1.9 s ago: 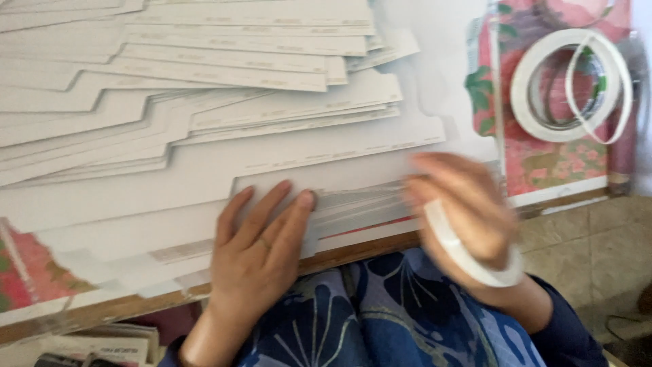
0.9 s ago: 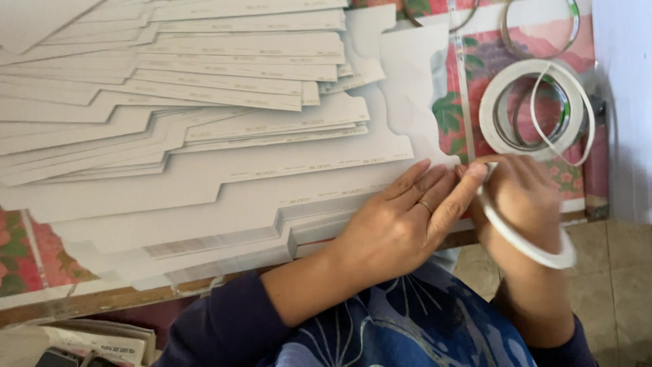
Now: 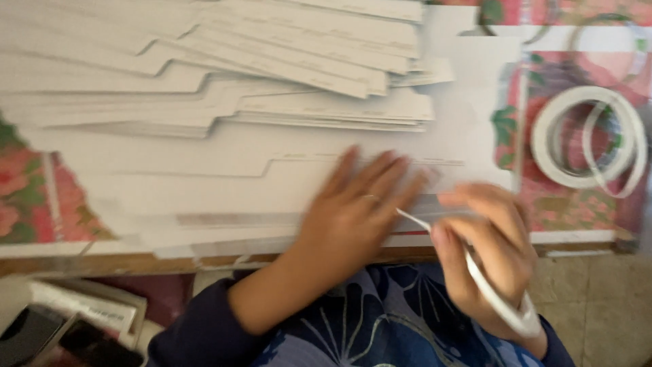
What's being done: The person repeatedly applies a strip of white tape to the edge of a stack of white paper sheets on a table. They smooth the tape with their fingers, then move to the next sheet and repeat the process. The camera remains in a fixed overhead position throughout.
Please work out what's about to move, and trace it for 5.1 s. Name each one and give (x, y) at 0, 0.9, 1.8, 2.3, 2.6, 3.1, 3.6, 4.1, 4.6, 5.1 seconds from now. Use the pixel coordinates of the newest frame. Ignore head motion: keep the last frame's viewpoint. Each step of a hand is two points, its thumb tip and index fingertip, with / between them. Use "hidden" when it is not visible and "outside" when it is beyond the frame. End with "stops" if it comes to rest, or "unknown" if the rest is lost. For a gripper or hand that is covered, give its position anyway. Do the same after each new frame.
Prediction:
thin white tape roll: (501, 294) (562, 250) (544, 252) (496, 315) (442, 265) (562, 265) (550, 256) (538, 250) (481, 288) (434, 269)
small metal blade: hidden (346, 193) (422, 181) (464, 174) (324, 174) (345, 195) hidden hidden hidden hidden
white die-cut paper sheet: (280, 192) (280, 192) (262, 152) (264, 156) (264, 156) (264, 156) (264, 156) hidden hidden hidden
white die-cut paper sheet: hidden hidden hidden (274, 192) (274, 192) (274, 192) (292, 190) (257, 167) (270, 162) (270, 162)
left hand: (401, 208)/(420, 177) (331, 216)/(342, 195) (362, 149)/(394, 131) (445, 217)/(461, 173) (304, 206)/(322, 175) (317, 217)/(341, 196) (439, 232)/(484, 207) (372, 163)/(411, 140) (383, 208)/(398, 179) (312, 216)/(329, 193)
right hand: (437, 232)/(436, 228) (523, 183)/(531, 187) (490, 191)/(499, 178) (447, 243)/(451, 233) (385, 204)/(383, 209) (516, 191)/(520, 188) (512, 186)/(518, 191) (496, 182)/(506, 158) (425, 226)/(424, 223) (382, 201)/(382, 195)

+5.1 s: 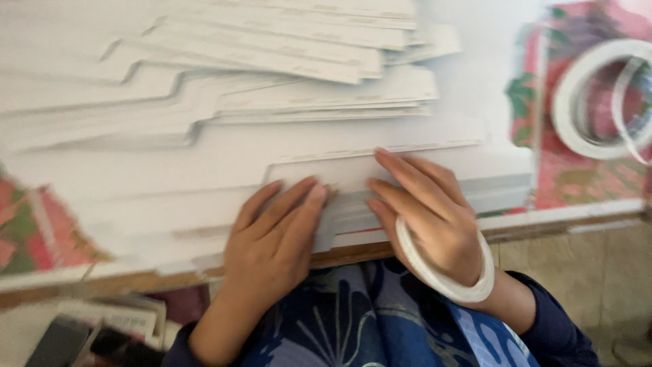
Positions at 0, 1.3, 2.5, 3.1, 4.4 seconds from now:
thin white tape roll: (445, 265) (546, 236) (582, 233) (614, 249) (536, 258)
small metal blade: hidden (448, 156) (309, 189) hidden (323, 201)
white die-cut paper sheet: (295, 181) (253, 177) (275, 169) hidden hidden
white die-cut paper sheet: hidden (271, 211) (271, 211) (298, 203) (257, 168)
left hand: (307, 219)/(322, 192) (425, 200)/(444, 156) (304, 211)/(306, 189) (466, 196)/(517, 184) (306, 226)/(318, 206)
right hand: (382, 195)/(381, 187) (502, 168)/(505, 152) (532, 154)/(540, 159) (560, 169)/(572, 170) (475, 189)/(476, 181)

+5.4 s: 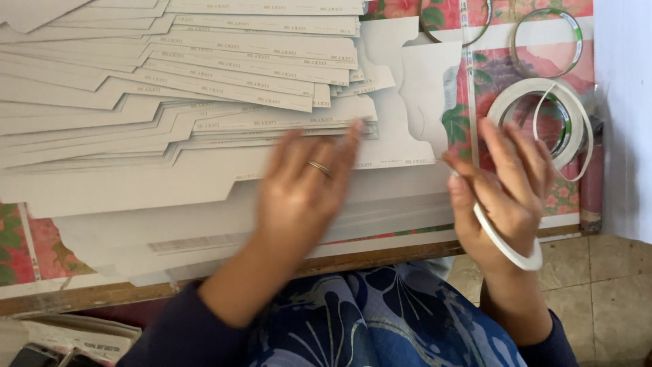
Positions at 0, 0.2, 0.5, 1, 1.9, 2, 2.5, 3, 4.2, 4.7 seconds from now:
thin white tape roll: (506, 236) (497, 240) (439, 268) (439, 255) (553, 230) (513, 232) (462, 286) (402, 253) (538, 228) (565, 246)
small metal blade: (389, 167) (407, 161) hidden hidden hidden hidden hidden (304, 195) (309, 198) hidden
white die-cut paper sheet: (229, 175) (235, 178) (242, 171) (242, 171) hidden hidden hidden hidden hidden hidden
white die-cut paper sheet: (234, 218) (234, 218) (234, 218) (234, 218) (278, 206) (247, 180) (248, 174) stops
left hand: (332, 148)/(363, 122) (409, 206)/(402, 160) (362, 200)/(371, 172) (288, 225)/(305, 200) (384, 169)/(419, 150) (340, 152)/(373, 130) (402, 195)/(413, 168) (290, 228)/(305, 203) (301, 211)/(309, 196) (418, 183)/(458, 166)
right hand: (455, 173)/(453, 152) (449, 178)/(451, 172) (384, 216)/(386, 215) (391, 190)/(385, 179) (509, 173)/(518, 169) (468, 176)/(471, 162) (413, 229)/(413, 219) (350, 191)/(349, 192) (497, 165)/(507, 158) (501, 172)/(516, 167)

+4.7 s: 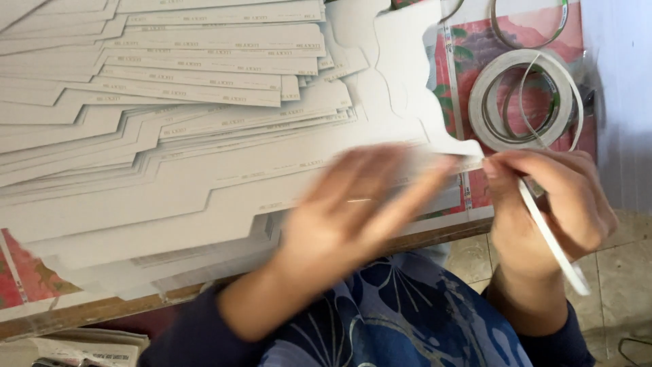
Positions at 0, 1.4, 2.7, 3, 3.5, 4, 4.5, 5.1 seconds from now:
thin white tape roll: (552, 236) (512, 228) (433, 293) (386, 254) (511, 224) (528, 245) (445, 280) (369, 256)
small metal blade: hidden (280, 200) hidden (253, 209) hidden hidden hidden (278, 208)
white die-cut paper sheet: (255, 204) (222, 176) hidden hidden hidden hidden hidden hidden
white die-cut paper sheet: hidden hidden (249, 208) (249, 208) (249, 208) (253, 216) (220, 195) (230, 187)
left hand: (396, 181)/(432, 162) (270, 220)/(275, 198) (353, 204)/(366, 171) (243, 237)/(252, 208) (283, 229)/(291, 207) (373, 202)/(400, 178) (408, 216)/(400, 169) (242, 245)/(267, 214)
right hand: (482, 162)/(498, 155) (455, 164)/(461, 157) (369, 239)/(367, 230) (327, 193)/(312, 175) (464, 162)/(466, 156) (480, 178)/(497, 172) (402, 214)/(401, 204) (316, 189)/(299, 177)

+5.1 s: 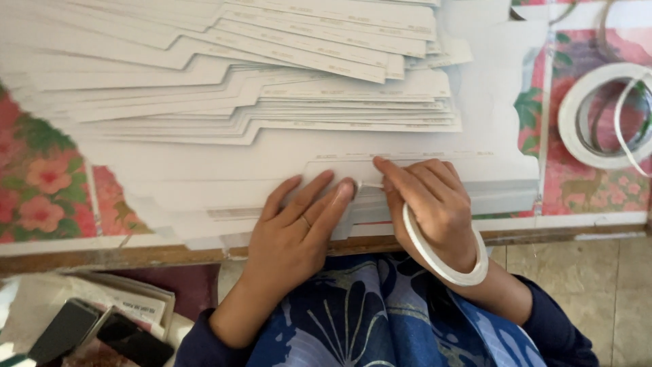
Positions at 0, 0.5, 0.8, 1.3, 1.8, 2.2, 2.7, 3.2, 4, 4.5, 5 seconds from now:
thin white tape roll: (444, 248) (580, 242) (574, 246) (575, 233) (529, 301) (450, 256) (594, 245) (628, 269) (515, 299) (468, 263) (583, 254)
small metal blade: (356, 188) (358, 195) (386, 191) (433, 185) (482, 179) (332, 200) (364, 196) hidden hidden (351, 196) hidden
white die-cut paper sheet: (311, 178) (311, 178) (341, 198) (286, 157) (283, 157) (283, 157) (283, 157) (283, 157) hidden hidden hidden
white die-cut paper sheet: hidden hidden hidden (304, 194) (304, 194) (304, 194) (304, 194) (353, 199) (284, 164) stops
left hand: (315, 218)/(343, 192) (344, 214)/(361, 194) (473, 218)/(522, 188) (380, 136)/(432, 118) (449, 198)/(471, 166) (311, 221)/(332, 198) (351, 217)/(367, 194) (487, 202)/(540, 192) (437, 203)/(459, 178) (329, 224)/(350, 202) (430, 227)/(486, 205)
right hand: (395, 175)/(382, 160) (538, 170)/(540, 164) (529, 175)/(532, 173) (514, 183)/(513, 151) (469, 227)/(463, 209) (398, 184)/(385, 166) (546, 175)/(554, 168) (580, 188)/(588, 180) (452, 226)/(452, 212) (415, 194)/(400, 178) (534, 181)/(538, 178)

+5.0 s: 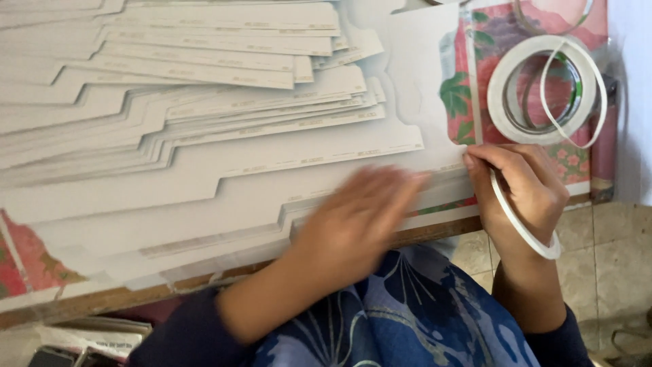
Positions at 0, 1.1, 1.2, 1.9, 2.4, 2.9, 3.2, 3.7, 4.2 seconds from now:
thin white tape roll: (524, 218) (457, 289) (436, 264) (535, 218) (552, 227) (481, 237) (434, 267) (432, 242) (505, 221)
small metal blade: hidden hidden hidden (287, 199) (346, 174) (404, 149) (354, 165) (271, 193) hidden
white die-cut paper sheet: (255, 199) (225, 176) (225, 176) (225, 176) (225, 176) hidden hidden hidden hidden
white die-cut paper sheet: hidden (255, 201) (255, 201) (255, 201) (258, 206) (224, 179) stops
white die-cut paper sheet: hidden hidden hidden hidden hidden (233, 208) (233, 208) (233, 208) (261, 209)
left hand: (373, 213)/(420, 183) (387, 198)/(396, 165) (308, 200)/(328, 170) (275, 228)/(286, 203) (460, 213)/(486, 186) (406, 198)/(399, 149) (339, 194)/(341, 162) (261, 222)/(276, 195) (370, 215)/(401, 184)
right hand: (472, 152)/(475, 148) (394, 227)/(393, 213) (373, 201)/(364, 184) (485, 152)/(489, 142) (496, 170)/(510, 147) (434, 176)/(443, 165) (374, 204)/(364, 188) (380, 180)/(368, 167) (461, 159)/(460, 151)

